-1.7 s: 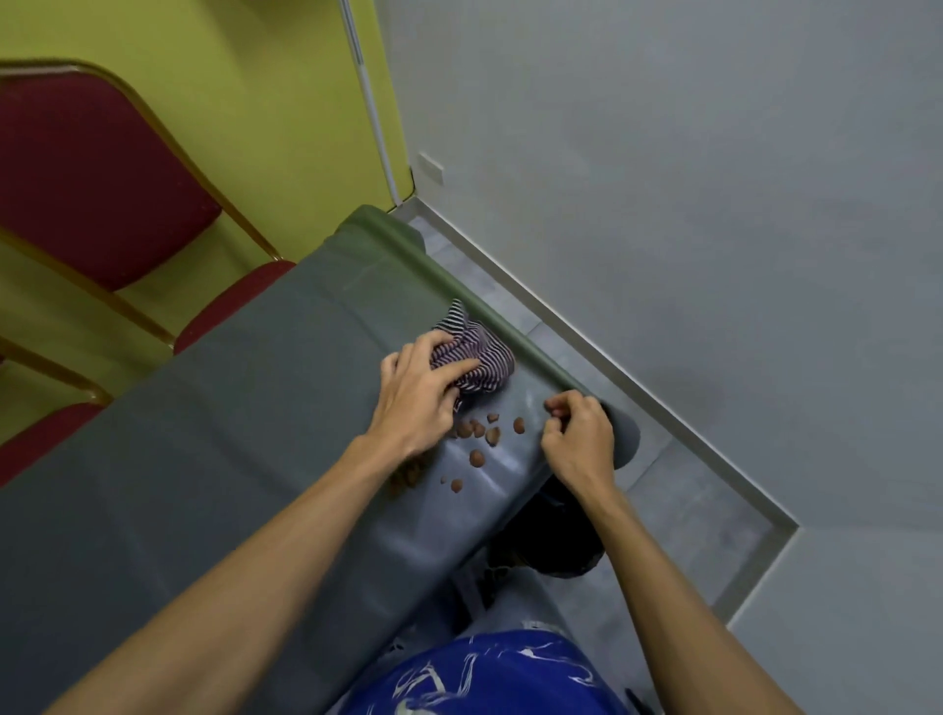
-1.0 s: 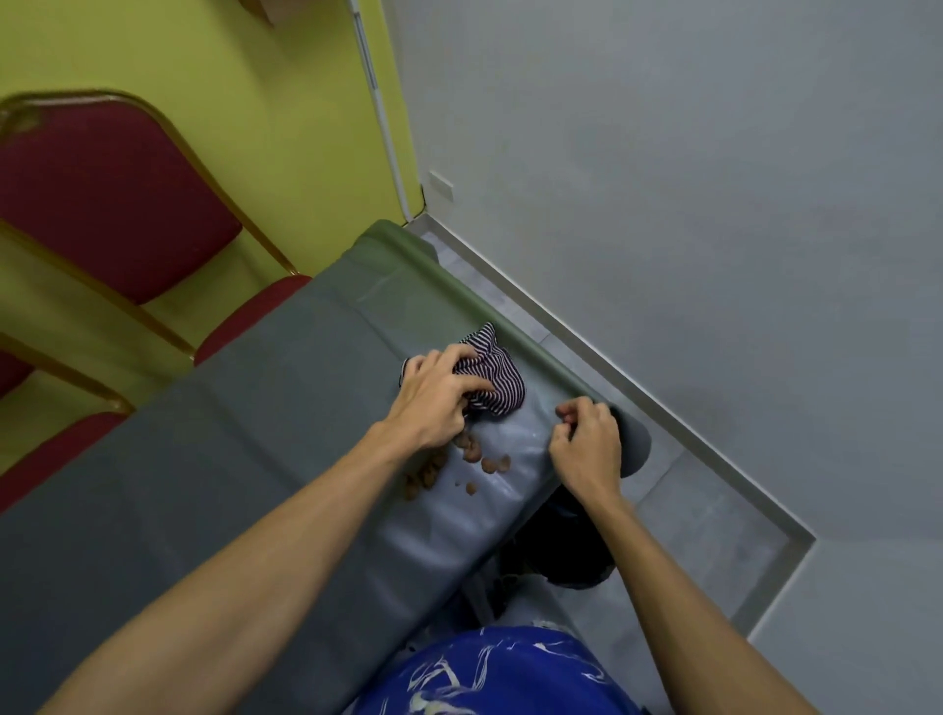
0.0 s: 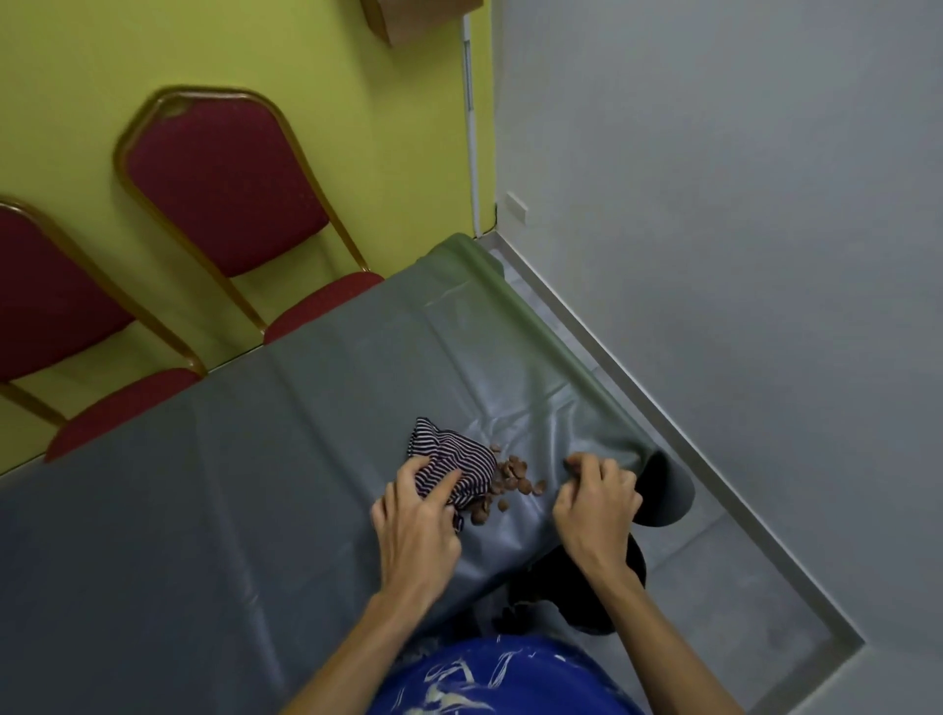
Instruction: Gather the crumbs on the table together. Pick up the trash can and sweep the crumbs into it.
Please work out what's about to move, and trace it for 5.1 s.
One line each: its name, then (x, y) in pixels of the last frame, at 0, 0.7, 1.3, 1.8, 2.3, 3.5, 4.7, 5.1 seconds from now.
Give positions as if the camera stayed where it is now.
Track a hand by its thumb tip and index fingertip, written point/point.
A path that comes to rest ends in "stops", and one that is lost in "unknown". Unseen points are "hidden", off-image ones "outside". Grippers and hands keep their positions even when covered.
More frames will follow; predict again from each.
striped cloth: (451, 466) (486, 435) (414, 487) (386, 460) (373, 463) (361, 492) stops
black lined trash can: (592, 584) (592, 584) (592, 584) (592, 584) (592, 584) (592, 584) (592, 584) (610, 593)
left hand: (448, 518)/(456, 470) (476, 480)/(500, 444) (425, 537)/(427, 498) (391, 502)/(394, 467) (391, 513)/(390, 473) (561, 664)/(575, 631) (547, 566)/(546, 545) (550, 592)/(558, 557)
right hand: (571, 490)/(572, 469) (570, 487)/(573, 470) (571, 487)/(573, 471) (572, 488)/(573, 471) (570, 488)/(573, 469) (609, 690)/(606, 667) (618, 594)/(637, 580) (637, 644)/(663, 605)

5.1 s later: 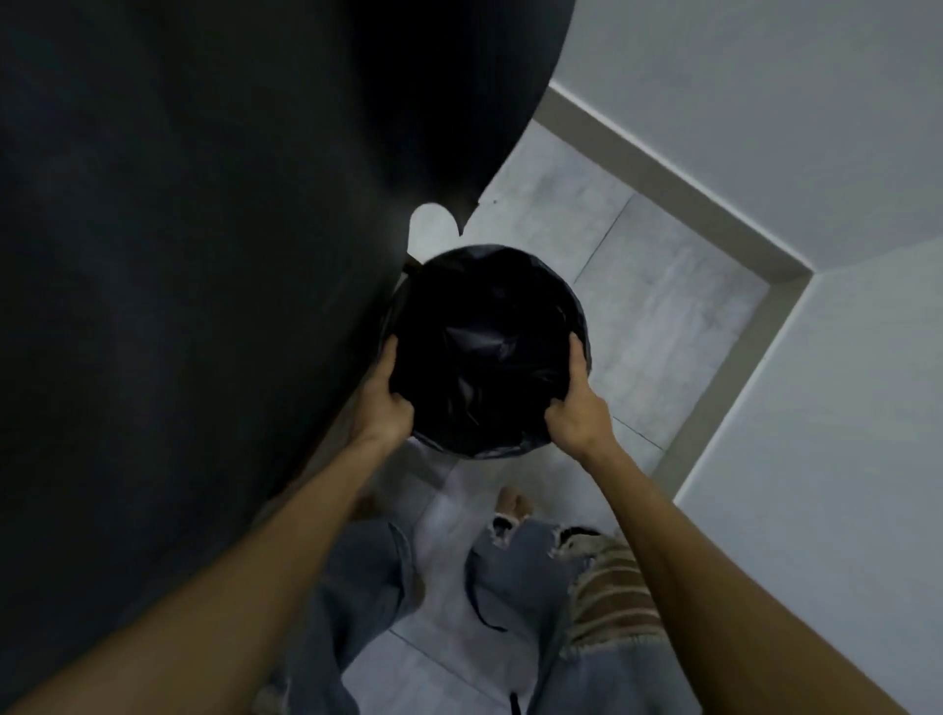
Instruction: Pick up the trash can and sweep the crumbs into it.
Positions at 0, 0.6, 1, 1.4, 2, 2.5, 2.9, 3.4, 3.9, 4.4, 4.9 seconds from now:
brown crumbs: hidden hidden hidden hidden hidden hidden hidden hidden outside (326, 506) (326, 506)
left hand: (392, 397)/(391, 336) outside unknown
right hand: (553, 405)/(578, 332) outside unknown

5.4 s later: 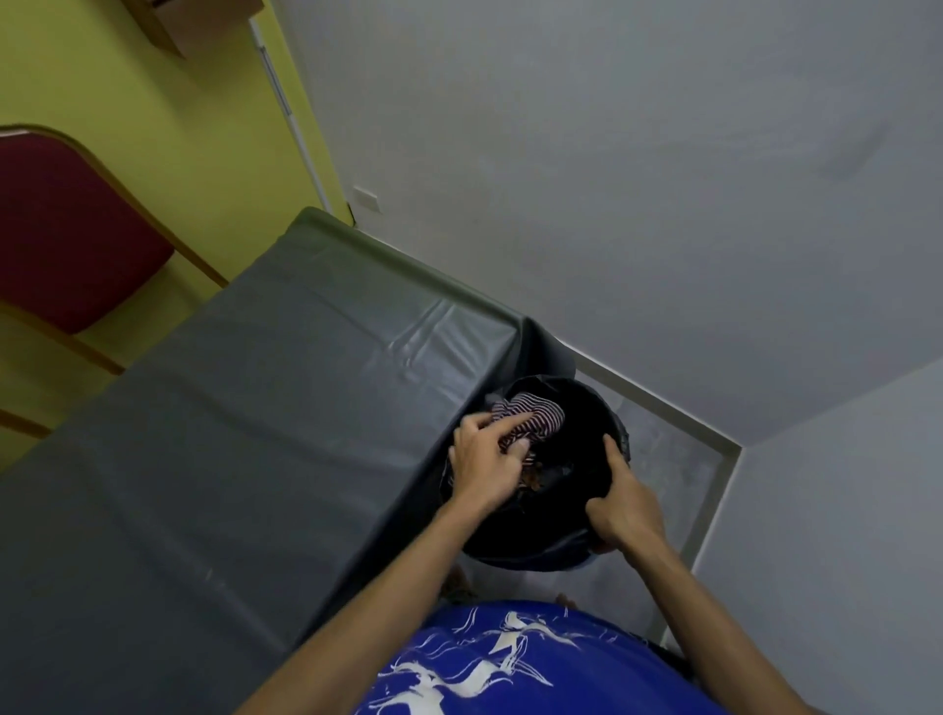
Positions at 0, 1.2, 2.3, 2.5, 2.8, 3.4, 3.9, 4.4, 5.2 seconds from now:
striped cloth: (519, 422) (486, 433) (399, 393) stops
black lined trash can: (538, 473) (541, 468) (554, 474) (575, 476) (591, 491) (551, 507) (526, 482) stops
left hand: (528, 444)/(532, 414) (484, 419)/(486, 390) (482, 475)/(485, 446) (488, 487)/(487, 451) (502, 509)/(497, 451) (499, 540)/(489, 492) (489, 512)/(477, 477) (501, 509)/(494, 478) (538, 548)/(529, 504)
right hand: (601, 502)/(612, 428) (610, 495)/(614, 422) (634, 517)/(631, 441) (650, 530)/(654, 453) (658, 545)/(664, 472) (600, 534)/(598, 492) (570, 504)/(565, 471) (565, 497)/(565, 478) (577, 514)/(561, 484)

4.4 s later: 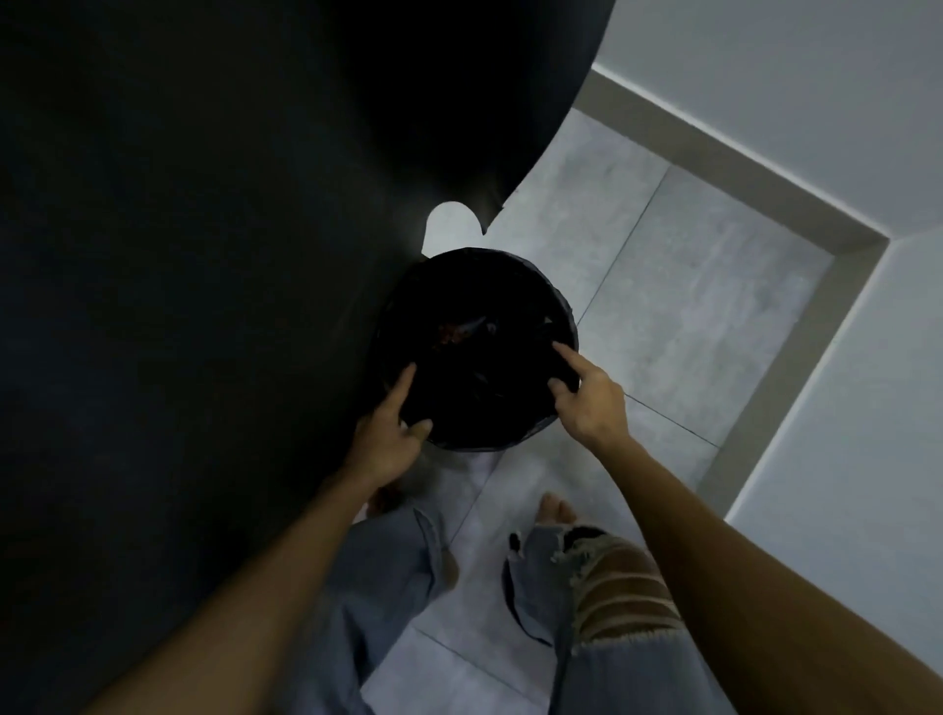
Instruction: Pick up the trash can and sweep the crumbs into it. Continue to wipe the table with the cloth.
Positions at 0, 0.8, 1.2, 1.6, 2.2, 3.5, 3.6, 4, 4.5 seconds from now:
right hand: (557, 382)/(557, 342) outside unknown

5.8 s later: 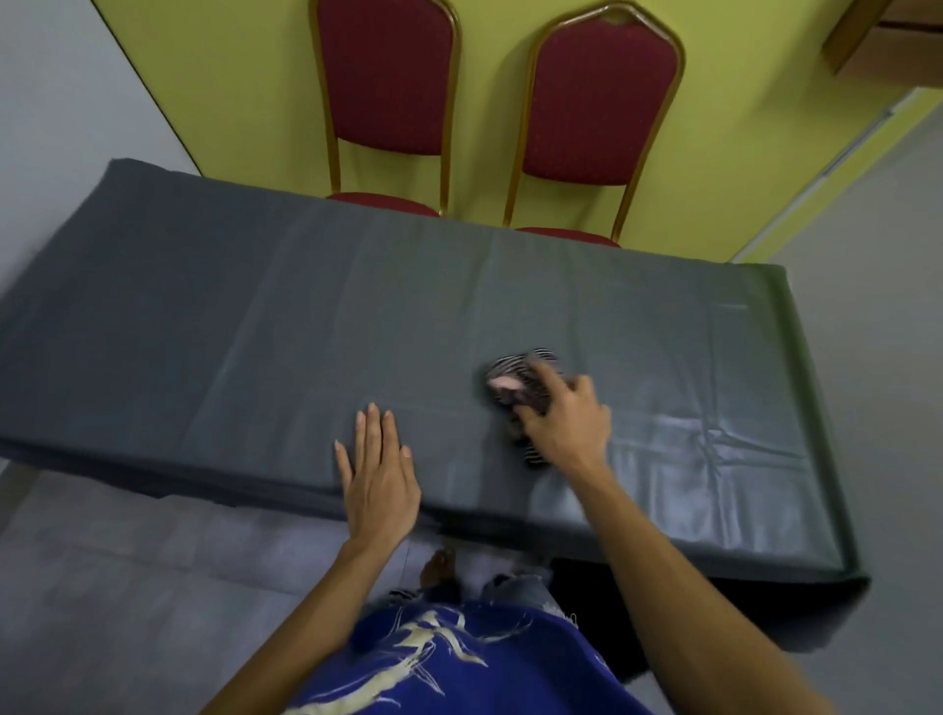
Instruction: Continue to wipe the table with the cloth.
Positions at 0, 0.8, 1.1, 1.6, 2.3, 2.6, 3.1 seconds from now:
striped cloth: (523, 392) (779, 463) (661, 455) (772, 500) (692, 469) (556, 431) (568, 448)
left hand: (401, 449)/(382, 416) (512, 446)/(493, 405) (612, 478)/(594, 432) (608, 481)/(589, 434) (576, 467)/(558, 419) (529, 472)/(502, 430) (541, 448)/(538, 404)
right hand: (521, 407)/(536, 363) (768, 460)/(806, 440) (651, 476)/(682, 441) (759, 515)/(797, 485) (685, 479)/(724, 442) (556, 454)/(568, 408) (574, 473)/(555, 405)

